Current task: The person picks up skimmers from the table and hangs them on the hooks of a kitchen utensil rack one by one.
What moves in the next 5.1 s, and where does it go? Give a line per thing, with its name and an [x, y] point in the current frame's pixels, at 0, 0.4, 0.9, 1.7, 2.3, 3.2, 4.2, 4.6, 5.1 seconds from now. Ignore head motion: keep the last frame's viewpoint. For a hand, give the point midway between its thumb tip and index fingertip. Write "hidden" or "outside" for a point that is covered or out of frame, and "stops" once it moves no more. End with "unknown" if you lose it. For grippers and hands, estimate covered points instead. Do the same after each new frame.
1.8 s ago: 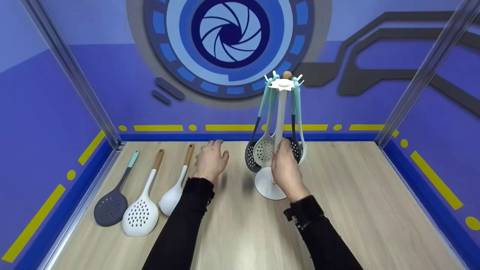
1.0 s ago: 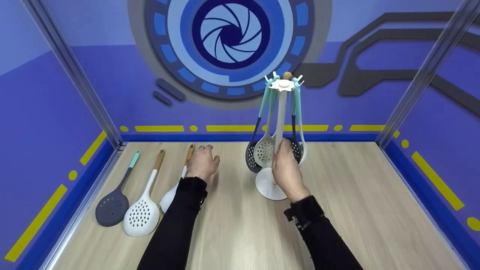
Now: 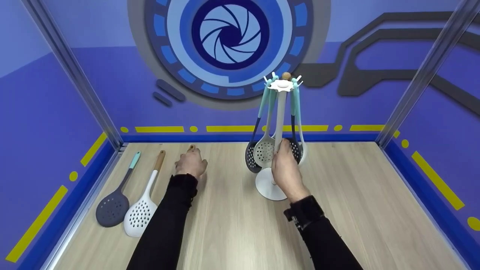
white ladle with wooden handle: [182, 178] [184, 178] [184, 179] [185, 179] [190, 179] [200, 182] [209, 184] [210, 180] [212, 174]
left hand: [205, 159] [200, 161] [195, 172] [186, 173] [188, 187] [202, 184] [211, 185] [213, 180] [213, 174]

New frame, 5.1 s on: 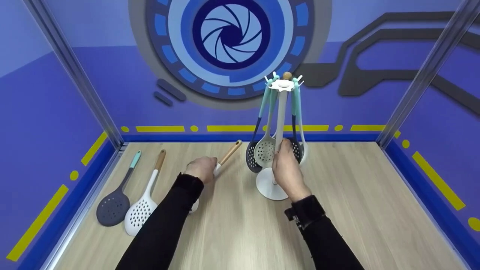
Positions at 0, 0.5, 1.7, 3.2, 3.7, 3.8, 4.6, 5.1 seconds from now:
white ladle with wooden handle: [213, 173] [213, 166] [217, 154] [227, 144] [231, 142] [232, 141] [239, 138] [243, 137]
left hand: [214, 173] [216, 167] [222, 155] [231, 147] [235, 144] [236, 144] [242, 141] [246, 140]

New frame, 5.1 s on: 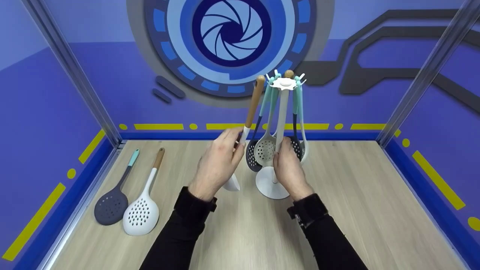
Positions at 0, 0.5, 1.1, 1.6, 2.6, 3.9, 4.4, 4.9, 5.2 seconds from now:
white ladle with wooden handle: [244, 136] [246, 135] [249, 135] [251, 136] [255, 136] [260, 136] stops
left hand: [247, 139] [250, 138] [252, 138] [254, 139] [258, 141] [261, 142] [260, 145] [259, 147] [257, 149]

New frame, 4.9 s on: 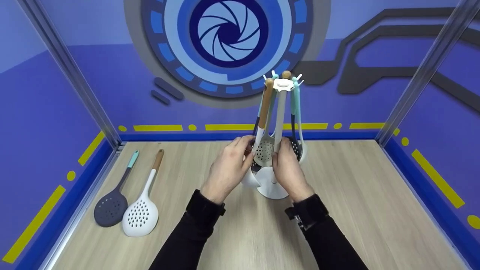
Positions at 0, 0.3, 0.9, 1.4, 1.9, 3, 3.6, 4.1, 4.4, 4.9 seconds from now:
left hand: [257, 148] [255, 149] [250, 152] [240, 154] [230, 156] [203, 161] [189, 159] [173, 162] [167, 163] [156, 178]
right hand: [280, 148] [279, 149] [280, 150] [280, 154] [275, 160] [273, 175] [272, 183] [275, 188] [274, 193] [275, 197]

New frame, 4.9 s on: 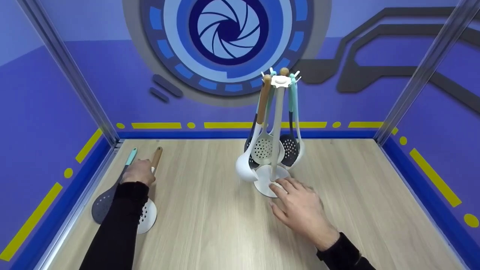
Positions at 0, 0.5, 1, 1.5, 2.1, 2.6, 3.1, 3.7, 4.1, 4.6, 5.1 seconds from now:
white skimmer with wooden handle: [146, 191] [146, 191] [147, 190] [149, 188] [157, 181] [168, 173] [177, 168] [186, 161] [193, 159] [202, 158] [210, 156]
left hand: [154, 176] [153, 182] [152, 183] [156, 180] [165, 174] [174, 169] [181, 167] [191, 162] [196, 161] [205, 162] [213, 162]
right hand: [274, 196] [275, 197] [276, 197] [277, 197] [277, 196] [278, 195] [277, 193] [276, 190] [277, 190] [278, 187] [280, 186]

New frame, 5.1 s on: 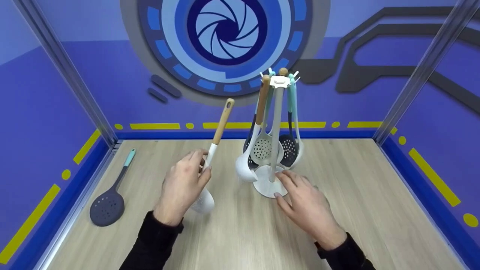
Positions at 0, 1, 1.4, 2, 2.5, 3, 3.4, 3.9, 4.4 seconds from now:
white skimmer with wooden handle: [209, 157] [228, 155] [235, 153] [244, 147] [248, 144] [251, 144] [252, 144] [257, 144] [260, 145]
left hand: [212, 163] [229, 165] [236, 163] [244, 158] [248, 154] [251, 154] [253, 154] [257, 155] [259, 157]
right hand: [279, 186] [284, 181] [287, 179] [292, 176] stops

